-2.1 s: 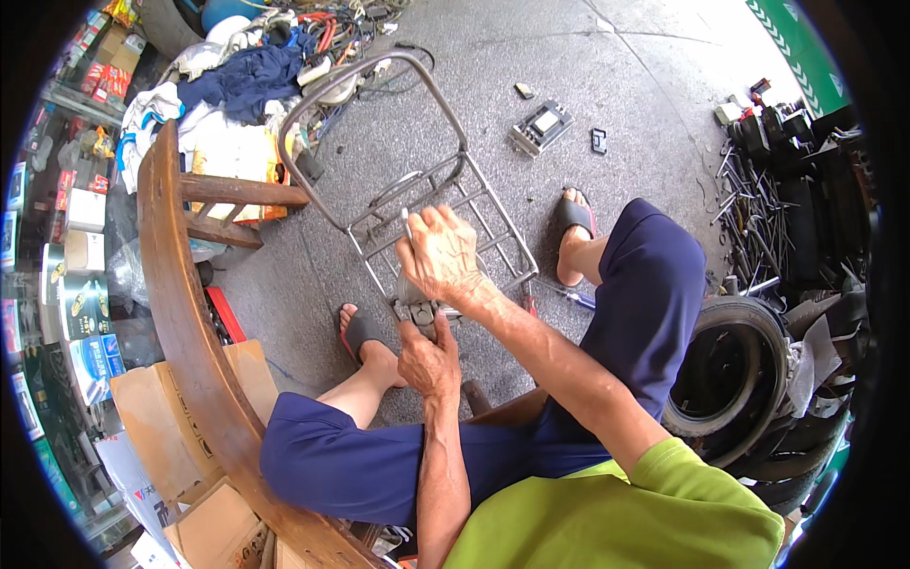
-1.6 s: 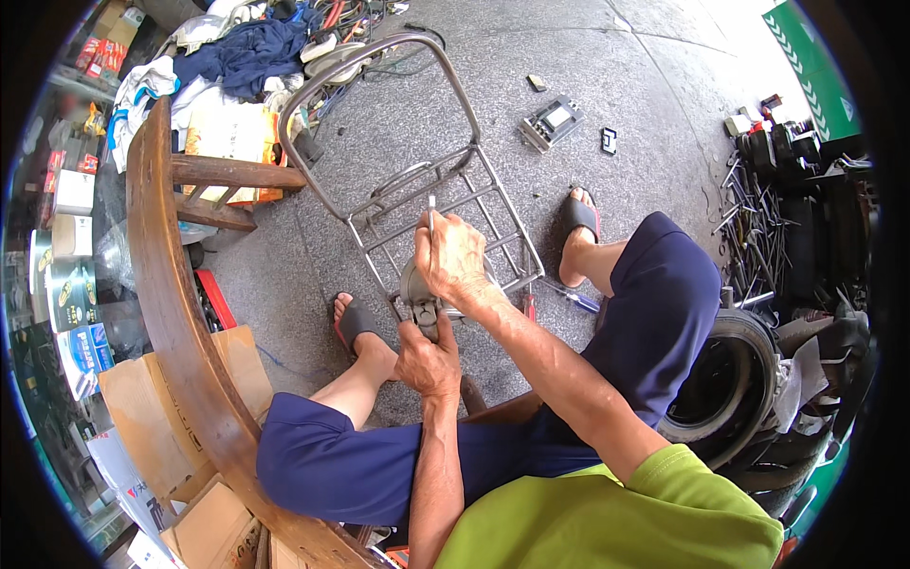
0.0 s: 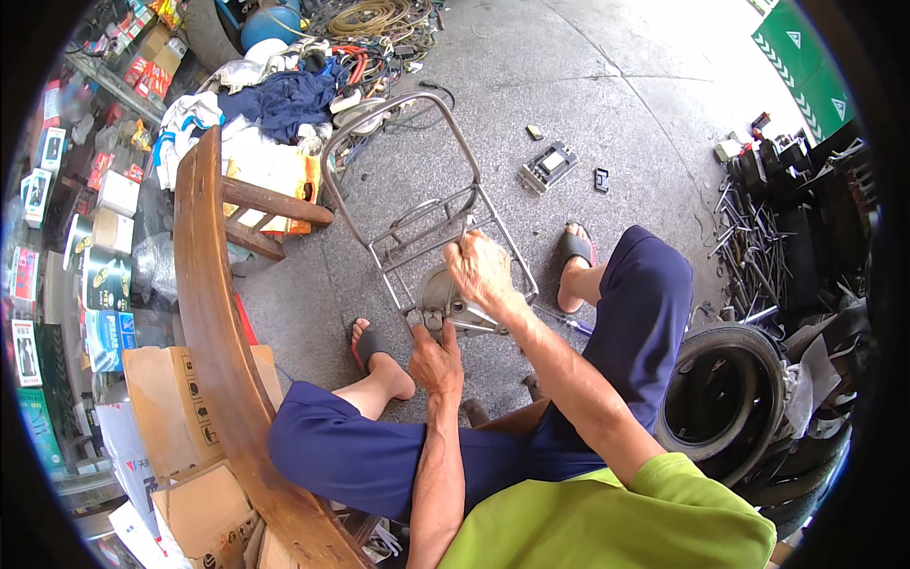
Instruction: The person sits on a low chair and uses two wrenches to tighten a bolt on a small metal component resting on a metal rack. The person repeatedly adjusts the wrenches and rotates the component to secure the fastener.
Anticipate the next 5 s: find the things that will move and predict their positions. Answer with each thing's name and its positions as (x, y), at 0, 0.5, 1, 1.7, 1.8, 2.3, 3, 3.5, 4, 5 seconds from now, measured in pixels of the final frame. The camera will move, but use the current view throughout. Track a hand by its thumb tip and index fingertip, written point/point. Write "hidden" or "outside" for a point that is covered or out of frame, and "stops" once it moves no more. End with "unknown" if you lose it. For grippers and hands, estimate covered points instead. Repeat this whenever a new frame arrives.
round silver drum brake plate with lever: (446, 294) (456, 293) (455, 293) (455, 291) (455, 292) (452, 290) (431, 295) (427, 301) (422, 308) (453, 306)
long silver combination wrench: (466, 239) (495, 294) (481, 333) (486, 315) (475, 331) (466, 315) hidden hidden hidden (446, 287)
short silver combination wrench: (417, 323) (420, 323) (421, 329) (422, 324) (422, 324) (435, 323) (442, 328) hidden hidden (417, 322)
left hand: (450, 319)/(430, 334) (458, 321)/(431, 335) (455, 328)/(422, 339) (453, 331)/(426, 333) (457, 332)/(429, 334) (452, 327)/(428, 334) (452, 329)/(432, 335) (456, 330)/(435, 336) (455, 332)/(432, 328) (428, 318)/(425, 335)
right hand: (451, 247)/(462, 258) (477, 282)/(483, 297) (462, 325)/(467, 319) (466, 315)/(468, 311) (457, 322)/(460, 316) (451, 314)/(453, 313) (417, 232)/(441, 249) (408, 269)/(426, 278) (411, 271)/(436, 284) (457, 283)/(461, 278)

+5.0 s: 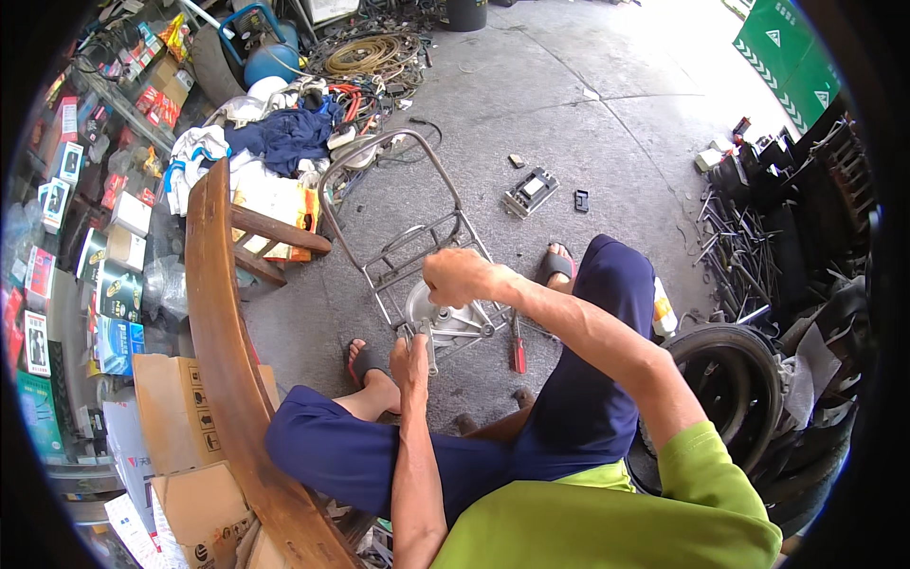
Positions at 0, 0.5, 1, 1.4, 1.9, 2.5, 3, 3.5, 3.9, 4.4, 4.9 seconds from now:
long silver combination wrench: (431, 302) (490, 172) (369, 281) (309, 306) (319, 303) (334, 308) (333, 310) (400, 340) (402, 351) (394, 361) (408, 364)
short silver combination wrench: (409, 339) (291, 266) (349, 277) (294, 305) (307, 302) (314, 304) (320, 307) (351, 336) (372, 353) (393, 370) (409, 371)
left hand: (419, 334)/(417, 351) (312, 258)/(316, 268) (364, 250)/(384, 278) (281, 268)/(300, 299) (295, 264)/(315, 292) (308, 266)/(325, 293) (332, 273)/(340, 307) (400, 326)/(412, 358) (402, 335)/(423, 363) (389, 339)/(375, 340) (397, 340)/(422, 353)
right hand: (440, 297)/(444, 293) (493, 168)/(488, 167) (391, 302)/(384, 298) (487, 341)/(503, 325) (485, 328)/(495, 346) (473, 322)/(481, 341) (476, 332)/(486, 348) (471, 322)/(472, 341) (465, 331)/(471, 349) stops

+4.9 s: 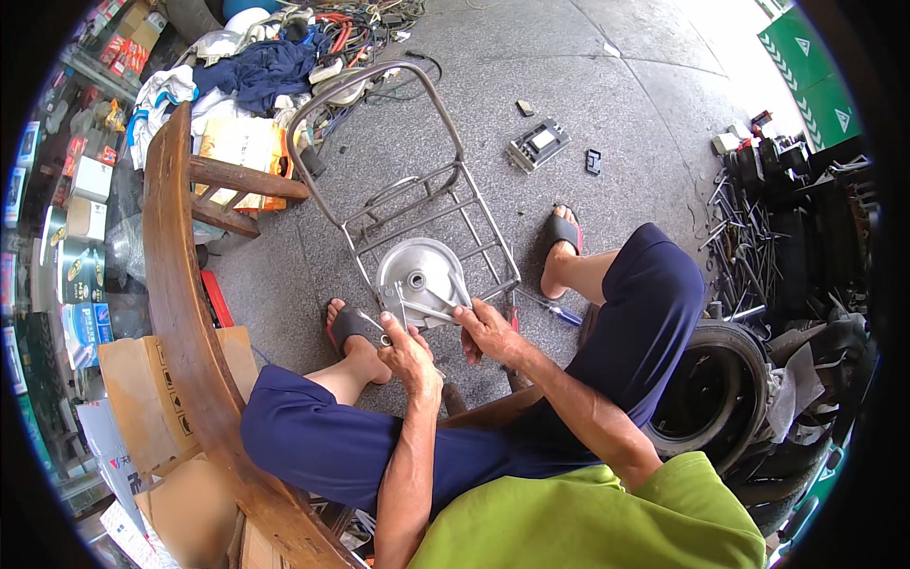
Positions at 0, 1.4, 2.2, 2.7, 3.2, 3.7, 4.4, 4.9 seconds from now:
round silver drum brake plate with lever: (419, 280) (424, 282) (403, 210) (410, 262) (410, 262) (412, 261) (434, 248) (511, 220)
long silver combination wrench: (391, 339) (390, 344) (398, 343) (391, 338) (417, 334) (320, 373) (198, 360) (200, 360)
short silver combination wrench: (392, 346) hidden hidden hidden hidden (354, 397) (200, 378) (201, 378)
left hand: (379, 312)/(406, 325) (373, 320)/(395, 333) (372, 318)/(401, 322) (375, 313)/(407, 316) (413, 296)/(424, 319) (298, 330)/(332, 333) (198, 350)/(197, 364) (200, 354)/(193, 363)
right hand: (455, 306)/(463, 326) (451, 296)/(452, 317) (440, 245)/(447, 238) (456, 305)/(450, 279) (447, 314)/(447, 282) (461, 300)/(452, 274) (472, 283)/(477, 267) (530, 251)/(516, 261)

